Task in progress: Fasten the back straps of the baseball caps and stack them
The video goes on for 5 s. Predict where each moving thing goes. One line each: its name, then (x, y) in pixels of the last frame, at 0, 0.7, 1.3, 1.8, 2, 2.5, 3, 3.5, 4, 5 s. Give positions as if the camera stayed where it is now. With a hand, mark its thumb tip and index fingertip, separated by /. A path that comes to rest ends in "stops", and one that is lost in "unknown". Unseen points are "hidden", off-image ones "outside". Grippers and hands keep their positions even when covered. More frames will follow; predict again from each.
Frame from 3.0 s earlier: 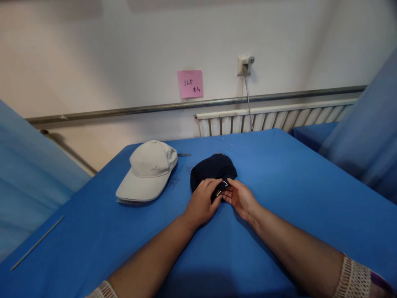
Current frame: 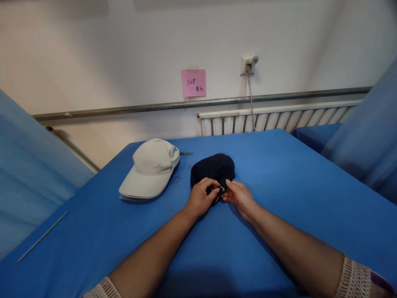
navy baseball cap: (213, 171) (219, 173) (218, 174) (213, 178) (213, 183) (222, 184) (215, 181) (215, 187) stops
left hand: (218, 190)/(220, 187) (208, 180)/(209, 172) (214, 183)/(218, 174) (202, 173)/(202, 169) (203, 176)/(206, 171) (206, 182)/(204, 183) (198, 175)/(199, 176) (193, 173)/(195, 175) (204, 183)/(200, 182) (194, 186)/(192, 189)
right hand: (225, 180)/(224, 187) (231, 177)/(233, 180) (228, 188)/(227, 183) (232, 187)/(233, 180) (226, 183)/(228, 175) (243, 171)/(243, 173) (235, 178)/(235, 182) (227, 190)/(229, 195) (224, 190)/(225, 195) (223, 191)/(223, 195)

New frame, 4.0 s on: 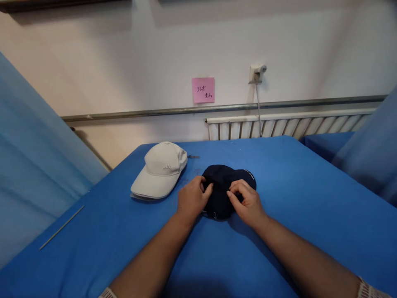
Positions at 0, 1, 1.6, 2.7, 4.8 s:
navy baseball cap: (222, 189) (221, 191) (220, 193) (213, 190) hidden
left hand: (211, 186)/(207, 184) (201, 187)/(200, 191) (205, 189)/(202, 190) (188, 179)/(189, 178) (208, 186)/(209, 187)
right hand: (231, 193)/(232, 198) (230, 194)/(230, 197) (229, 194)/(229, 198) (244, 178)/(247, 184) unknown

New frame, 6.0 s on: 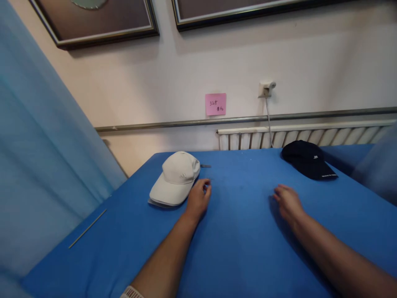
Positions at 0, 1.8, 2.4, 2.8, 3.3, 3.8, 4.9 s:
beige baseball cap: (176, 177) (222, 179) (234, 188) (252, 186) (242, 181) stops
left hand: (209, 187)/(211, 182) (207, 188)/(206, 182) (220, 202)/(221, 191) (227, 196)/(224, 183) (228, 183)/(224, 175) (223, 186)/(218, 177) (243, 221)/(248, 218)

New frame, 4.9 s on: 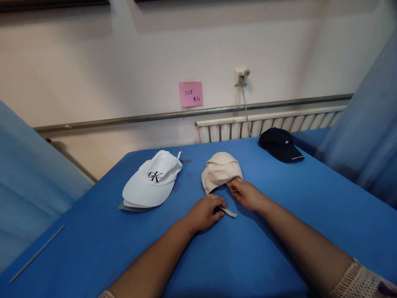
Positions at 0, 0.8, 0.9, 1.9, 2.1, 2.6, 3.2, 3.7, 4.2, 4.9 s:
left hand: (223, 214)/(227, 210) (219, 197)/(222, 197) (218, 197)/(221, 196) (220, 198)/(222, 199) (221, 198)/(224, 198) (220, 199)/(222, 199) (218, 200)/(220, 195) (219, 199)/(222, 197) stops
right hand: (234, 192)/(230, 190) (234, 191)/(232, 191) (232, 190)/(232, 190) (229, 194)/(229, 194) (229, 195)/(229, 194) (228, 196)/(228, 195) (226, 195)/(229, 193) (224, 197)/(227, 193) (225, 195)/(228, 192) (231, 187)/(234, 189)

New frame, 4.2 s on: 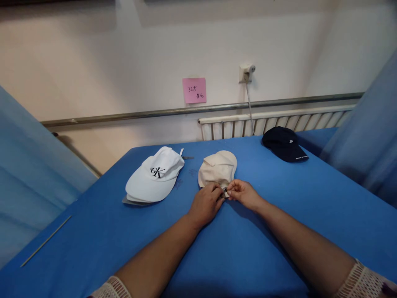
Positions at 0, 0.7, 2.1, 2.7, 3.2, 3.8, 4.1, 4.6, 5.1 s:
left hand: (223, 199)/(224, 196) (221, 198)/(223, 196) (223, 194)/(226, 190) (224, 194)/(225, 190) (224, 194)/(224, 187) (222, 193)/(224, 186) (219, 190)/(221, 184) (218, 186)/(220, 184) (219, 190)/(218, 185)
right hand: (226, 193)/(229, 190) (233, 184)/(235, 187) (226, 188)/(225, 187) (225, 188)/(226, 190) (231, 183)/(227, 185) (231, 183)/(231, 184) (228, 185)/(230, 184) (228, 187)/(222, 181) (228, 185)/(223, 184)

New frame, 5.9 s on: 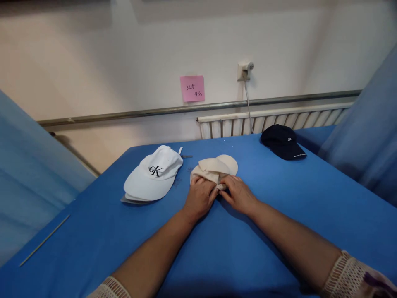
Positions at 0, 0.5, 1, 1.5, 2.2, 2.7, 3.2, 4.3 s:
left hand: (219, 189)/(218, 191) (219, 191)/(217, 191) (222, 194)/(225, 195) (222, 194)/(223, 189) (222, 191)/(220, 191) (223, 191)/(223, 189) (224, 192)/(221, 193) (220, 190)/(220, 188)
right hand: (221, 191)/(219, 187) (225, 186)/(224, 183) (227, 184)/(227, 188) (224, 190)/(227, 186) (222, 191)/(225, 188) (227, 188)/(230, 185) (227, 187)/(232, 185) (224, 187)/(228, 186)

